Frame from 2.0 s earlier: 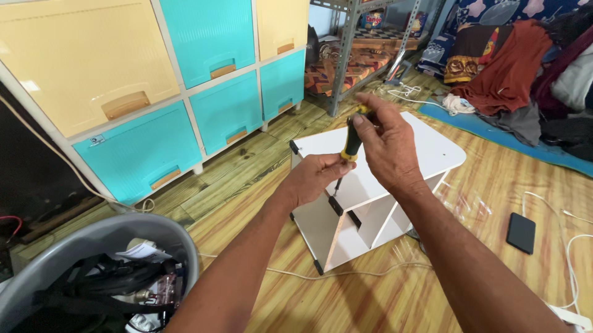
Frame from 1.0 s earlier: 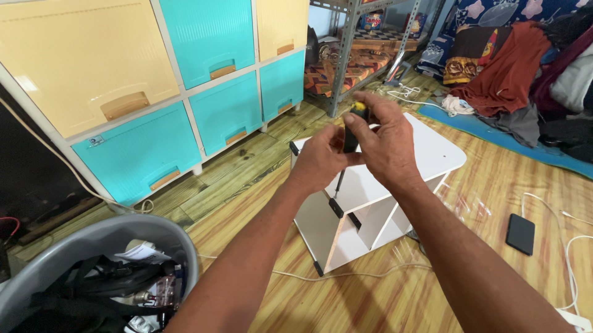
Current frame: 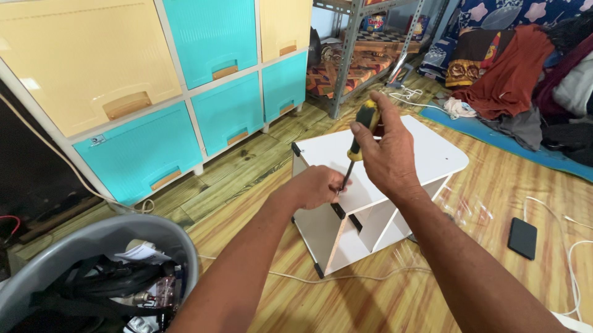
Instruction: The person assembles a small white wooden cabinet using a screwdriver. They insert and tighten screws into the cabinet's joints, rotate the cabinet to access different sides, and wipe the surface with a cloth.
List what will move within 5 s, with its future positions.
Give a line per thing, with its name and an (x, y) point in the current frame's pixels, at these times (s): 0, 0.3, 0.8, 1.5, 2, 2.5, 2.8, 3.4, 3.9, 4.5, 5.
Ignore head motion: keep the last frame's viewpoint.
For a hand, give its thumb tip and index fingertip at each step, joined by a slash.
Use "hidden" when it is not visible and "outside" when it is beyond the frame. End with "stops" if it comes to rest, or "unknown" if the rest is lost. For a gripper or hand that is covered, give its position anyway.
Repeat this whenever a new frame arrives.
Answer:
yellow and black screwdriver: (359, 141) (360, 142) (357, 141) (368, 144) (433, 166) (501, 248) (480, 281) (459, 295) (485, 214) (342, 111) (310, 103)
left hand: (340, 201)/(349, 184) (349, 198)/(340, 189) (352, 199)/(342, 191) (357, 171)/(358, 171) (431, 187)/(418, 195) (480, 254)/(477, 259) (462, 287)/(460, 286) (445, 297)/(441, 293) (475, 211)/(471, 213) (329, 118)/(329, 122) (302, 131)/(302, 136)
right hand: (354, 125)/(374, 94) (356, 126)/(375, 95) (347, 128)/(365, 96) (365, 117)/(380, 99) (437, 138)/(449, 130) (505, 219)/(515, 213) (479, 257)/(490, 253) (458, 278)/(467, 276) (480, 188)/(499, 182) (339, 87)/(355, 67) (301, 86)/(314, 66)

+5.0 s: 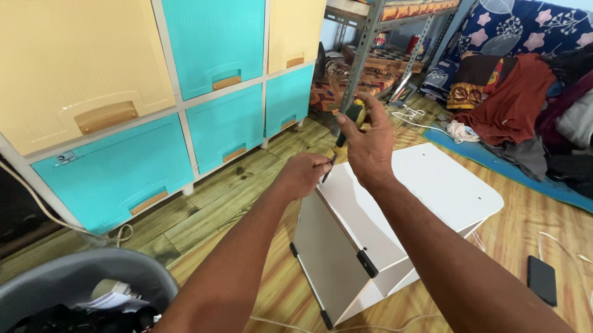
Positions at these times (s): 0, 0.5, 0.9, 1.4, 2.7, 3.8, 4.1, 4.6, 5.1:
left hand: (329, 167)/(327, 171) (328, 169)/(326, 173) (330, 169)/(327, 174) (333, 167)/(327, 176) (329, 169)/(328, 174) (340, 165)/(329, 159) (345, 144)/(345, 131) (354, 146)/(351, 138) (317, 162)/(311, 174)
right hand: (338, 118)/(354, 96) (334, 117)/(350, 96) (329, 119)/(350, 96) (339, 117)/(355, 94) (321, 125)/(349, 104) (341, 115)/(339, 98) (343, 113)/(346, 100) (348, 110)/(349, 96) (340, 107)/(344, 98)

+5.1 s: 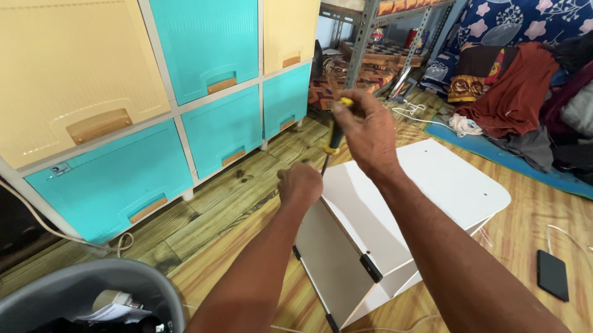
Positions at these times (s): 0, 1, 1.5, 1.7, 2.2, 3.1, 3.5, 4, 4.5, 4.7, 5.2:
left hand: (313, 163)/(308, 175) (293, 177)/(298, 181) (322, 175)/(315, 149) (340, 157)/(336, 134) (342, 144)/(332, 131) (343, 141)/(333, 131) (341, 144)/(329, 130) (341, 141)/(338, 129) (339, 151)/(338, 134) (345, 152)/(328, 136) (345, 155)/(336, 138)
right hand: (332, 106)/(336, 96) (331, 105)/(336, 90) (320, 114)/(333, 98) (335, 107)/(340, 89) (324, 116)/(335, 98) (334, 111)/(337, 91) (327, 109)/(333, 94) (334, 107)/(338, 89) (328, 111)/(342, 97) (331, 112)/(336, 92) (327, 118)/(337, 100)

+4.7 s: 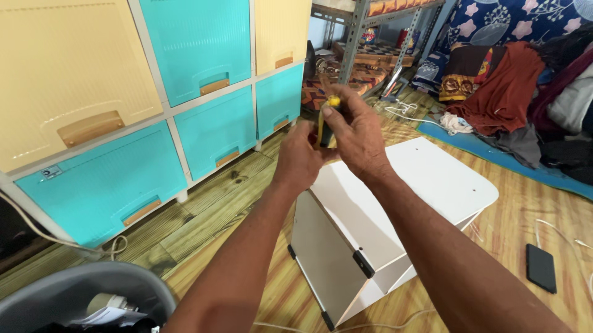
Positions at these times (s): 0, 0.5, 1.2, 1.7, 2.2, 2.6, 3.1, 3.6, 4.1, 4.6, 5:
left hand: (338, 150)/(321, 134) (338, 153)/(329, 136) (339, 153)/(322, 137) (333, 147)/(329, 139) (328, 152)/(325, 143) (334, 148)/(325, 140) (335, 150)/(326, 137) (334, 155)/(332, 144) (329, 155)/(324, 143) (326, 160)/(322, 164) (328, 165)/(321, 163)
right hand: (323, 110)/(328, 91) (319, 117)/(329, 98) (324, 111)/(335, 93) (325, 106)/(327, 90) (319, 111)/(331, 92) (324, 111)/(336, 93) (326, 107)/(338, 82) (328, 107)/(335, 87) (320, 110)/(336, 86) (319, 109)/(335, 79) (315, 136)/(324, 136)

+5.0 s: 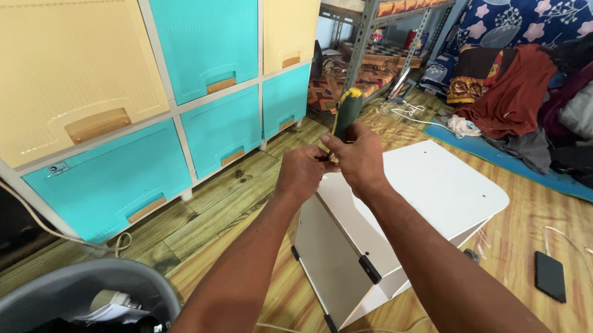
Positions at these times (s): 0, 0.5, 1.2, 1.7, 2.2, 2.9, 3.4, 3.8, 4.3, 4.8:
yellow and black screwdriver: (343, 126) (331, 129) (334, 129) (339, 128) (336, 133) (331, 130) (340, 123) (360, 110) (460, 131) (563, 233)
small metal screw: hidden hidden hidden hidden hidden hidden (319, 182) (327, 160) (423, 177) hidden
left hand: (336, 166)/(329, 164) (321, 188)/(321, 176) (327, 184)/(322, 175) (328, 181)/(323, 177) (330, 180)/(326, 173) (333, 183)/(323, 179) (330, 174)/(326, 171) (338, 161)/(346, 155) (423, 178)/(417, 185) (511, 276)/(506, 278)
right hand: (324, 136)/(333, 137) (324, 153)/(334, 138) (326, 155)/(330, 138) (329, 155)/(333, 135) (324, 158)/(326, 149) (326, 153)/(331, 141) (332, 144)/(334, 129) (344, 130)/(348, 118) (439, 148)/(444, 142) (539, 246)/(539, 239)

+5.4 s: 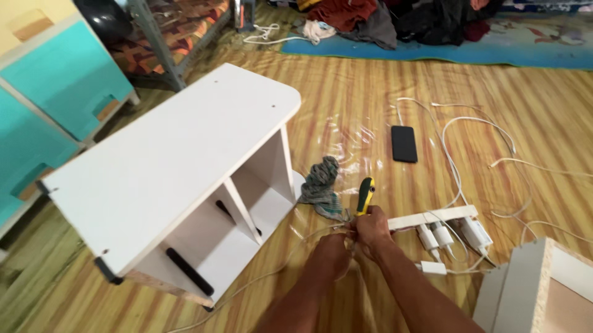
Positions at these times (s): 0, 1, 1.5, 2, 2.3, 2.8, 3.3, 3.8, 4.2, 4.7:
yellow and black screwdriver: (363, 204) (277, 129) (275, 127) (273, 131) (307, 130) (302, 140) (304, 134) (282, 116) (262, 78) (157, 90)
small white wooden cabinet: (190, 180) (194, 174) (191, 175) (192, 172) (195, 172) (198, 172) (200, 175) (180, 172) (178, 159) (131, 161)
left hand: (348, 246)/(350, 236) (219, 196)/(210, 145) (212, 183)/(218, 146) (240, 167)/(227, 139) (260, 169)/(241, 129) (264, 145)/(253, 108) (259, 140)/(257, 104) (222, 122)/(233, 84) (184, 89)/(201, 47) (66, 124)/(48, 66)
right hand: (355, 219)/(357, 209) (249, 125)/(258, 138) (247, 130)/(260, 138) (254, 126)/(249, 142) (290, 120)/(279, 134) (285, 152)/(284, 147) (276, 138)/(286, 136) (253, 118)/(263, 123) (231, 86)/(249, 95) (131, 92)/(152, 92)

